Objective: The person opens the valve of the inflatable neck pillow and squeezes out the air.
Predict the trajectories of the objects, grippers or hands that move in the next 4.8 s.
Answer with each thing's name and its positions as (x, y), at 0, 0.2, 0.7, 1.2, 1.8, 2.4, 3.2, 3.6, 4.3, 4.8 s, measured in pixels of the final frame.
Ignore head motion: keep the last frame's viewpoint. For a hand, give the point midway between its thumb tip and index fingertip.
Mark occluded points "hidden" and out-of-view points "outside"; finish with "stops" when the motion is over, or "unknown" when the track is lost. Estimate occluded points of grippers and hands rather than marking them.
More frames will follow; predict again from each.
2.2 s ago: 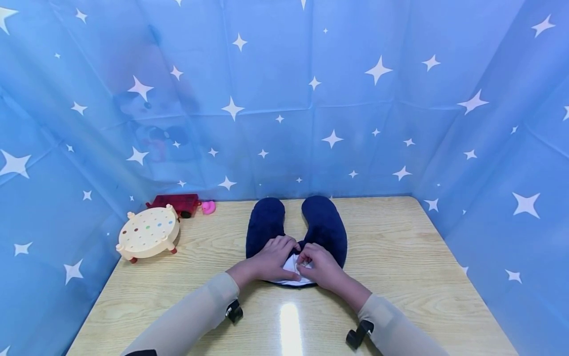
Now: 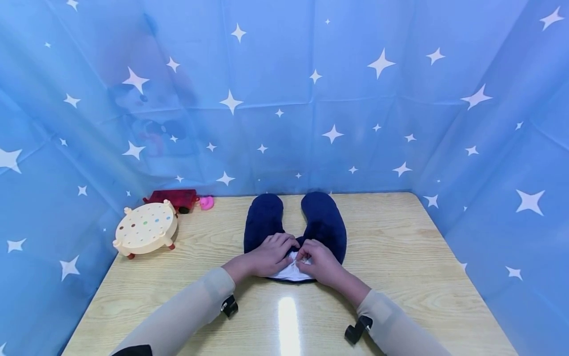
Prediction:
left hand: (303, 253) (303, 253) (302, 253) (278, 197) (280, 188) (292, 208) (293, 243) (294, 249) (294, 254) (295, 257)

